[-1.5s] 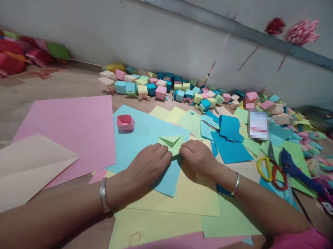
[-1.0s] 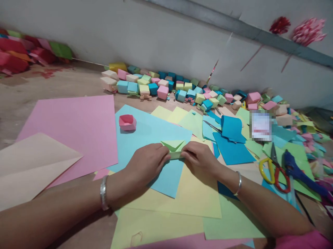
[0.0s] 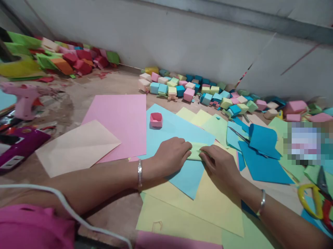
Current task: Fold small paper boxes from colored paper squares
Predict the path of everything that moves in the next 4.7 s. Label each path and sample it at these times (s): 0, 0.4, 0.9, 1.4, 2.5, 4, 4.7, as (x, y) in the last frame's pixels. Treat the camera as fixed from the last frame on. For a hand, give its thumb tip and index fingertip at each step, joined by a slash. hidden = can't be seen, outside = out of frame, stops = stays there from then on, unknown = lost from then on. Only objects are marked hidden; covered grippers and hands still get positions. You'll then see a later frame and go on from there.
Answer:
light green folded paper: (196, 151) (195, 152) (196, 151) (201, 141) (194, 151) (203, 147) (200, 150)
left hand: (188, 152)/(187, 154) (190, 153)/(188, 147) (189, 153)/(188, 153) (203, 146)/(194, 135) (193, 160)/(188, 150) (204, 153)/(200, 148) (191, 149)/(197, 141)
right hand: (202, 154)/(201, 156) (202, 154)/(201, 154) (203, 151)/(207, 139) (210, 148)/(209, 146) (204, 167)/(205, 165) (210, 153)/(208, 145) (212, 157)/(209, 153)

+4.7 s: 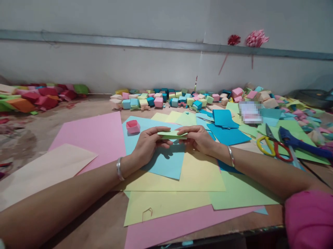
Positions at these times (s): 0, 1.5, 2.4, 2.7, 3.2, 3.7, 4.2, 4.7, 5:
light green folded paper: (172, 136) (171, 140) (174, 147) (175, 144) (177, 147) (180, 160) (179, 153) (176, 149) (176, 149)
left hand: (164, 137)/(169, 130) (169, 143)/(179, 134) (174, 151)/(179, 148) (176, 150)/(180, 150) (172, 151)/(184, 144) (174, 159)/(185, 156) (176, 158)/(182, 158) (175, 153)/(182, 149) (172, 150)/(175, 150)
right hand: (183, 137)/(179, 134) (186, 136)/(180, 128) (181, 150)/(179, 152) (182, 145)/(182, 146) (180, 149)/(181, 142) (184, 163)/(182, 156) (181, 155)/(184, 158) (182, 152)/(184, 153) (179, 151)/(182, 151)

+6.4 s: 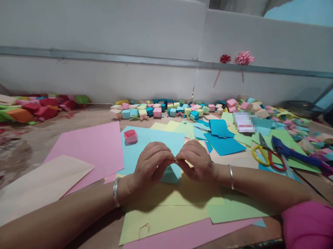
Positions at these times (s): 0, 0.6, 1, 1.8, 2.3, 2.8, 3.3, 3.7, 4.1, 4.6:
light green folded paper: (168, 148) (164, 143) (172, 148) (173, 149) (173, 152) (173, 154) (173, 151) (171, 152) (173, 154) (172, 149)
left hand: (171, 161)/(174, 162) (173, 150)/(174, 150) (174, 154)/(173, 155) (167, 153)/(169, 156) (170, 158)/(175, 159) (173, 160)/(176, 165) (169, 155)/(173, 158) (168, 155)/(173, 156) (172, 159)/(175, 162) (169, 155)/(171, 162)
right hand: (179, 162)/(178, 164) (175, 153)/(176, 152) (176, 154)/(175, 158) (179, 155)/(179, 152) (185, 150)/(182, 151) (182, 155)/(180, 156) (179, 155)/(182, 156) (180, 152)/(180, 153) (181, 153)/(179, 146) (177, 151)/(175, 147)

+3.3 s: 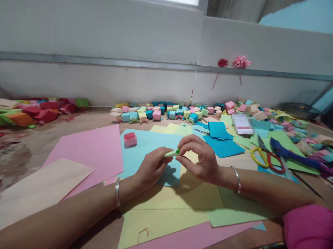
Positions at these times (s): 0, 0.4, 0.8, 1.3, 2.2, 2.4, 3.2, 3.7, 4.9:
light green folded paper: (172, 154) (171, 154) (172, 157) (172, 151) (169, 173) (171, 169) (173, 148) (171, 154) (172, 163)
left hand: (168, 158)/(172, 160) (168, 158)/(173, 159) (171, 161)/(174, 165) (169, 157)/(170, 165) (174, 156)/(169, 163) (173, 152)/(171, 158) (166, 151)/(168, 151) (161, 153)/(168, 156) (162, 174)/(164, 175)
right hand: (178, 157)/(181, 158) (179, 154)/(179, 156) (180, 155)/(178, 148) (176, 153)/(174, 149) (176, 161)/(181, 168) (177, 154)/(183, 165) (180, 144)/(177, 144) (184, 148)/(183, 155) (180, 165)/(184, 170)

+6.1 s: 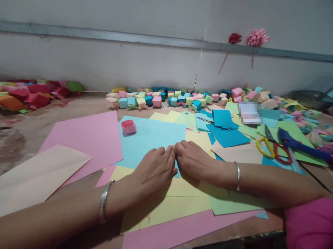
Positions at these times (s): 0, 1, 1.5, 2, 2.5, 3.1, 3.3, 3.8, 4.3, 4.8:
light green folded paper: (172, 151) (170, 151) (170, 151) (172, 151) (173, 150) (170, 139) (175, 140) stops
left hand: (173, 166)/(174, 160) (175, 179)/(164, 165) (179, 191)/(168, 157) (181, 192)/(166, 163) (167, 150)/(170, 139) (165, 143)/(166, 129) (166, 144)/(173, 134) (164, 141)/(170, 139) (162, 146)/(165, 146) (173, 155)/(168, 150)
right hand: (182, 158)/(180, 159) (184, 162)/(188, 165) (186, 164)/(187, 167) (189, 143)/(185, 145) (182, 147)/(181, 150) (181, 135)/(185, 131) (184, 136)/(183, 134) (186, 137)/(178, 136) (186, 145)/(187, 150) (186, 143)/(187, 149)

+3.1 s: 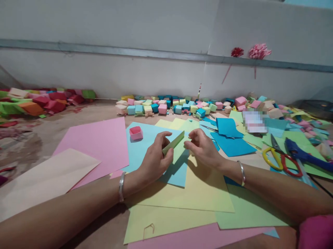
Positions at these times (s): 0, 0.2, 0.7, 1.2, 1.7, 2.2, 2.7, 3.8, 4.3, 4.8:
left hand: (170, 150)/(172, 136) (172, 151)/(178, 141) (169, 148)/(175, 146) (167, 152)/(170, 153) (178, 162)/(173, 157) (170, 155)/(172, 160) (174, 152)/(173, 156) (171, 147)/(173, 149) (171, 147)/(173, 136) (166, 151)/(171, 152)
right hand: (185, 142)/(189, 138) (189, 144)/(188, 141) (190, 144)/(182, 143) (190, 152)/(191, 158) (190, 150)/(191, 156) (187, 153)/(186, 159) (184, 151)/(184, 152) (184, 148)/(185, 149) (183, 148)/(180, 138) (187, 147)/(186, 152)

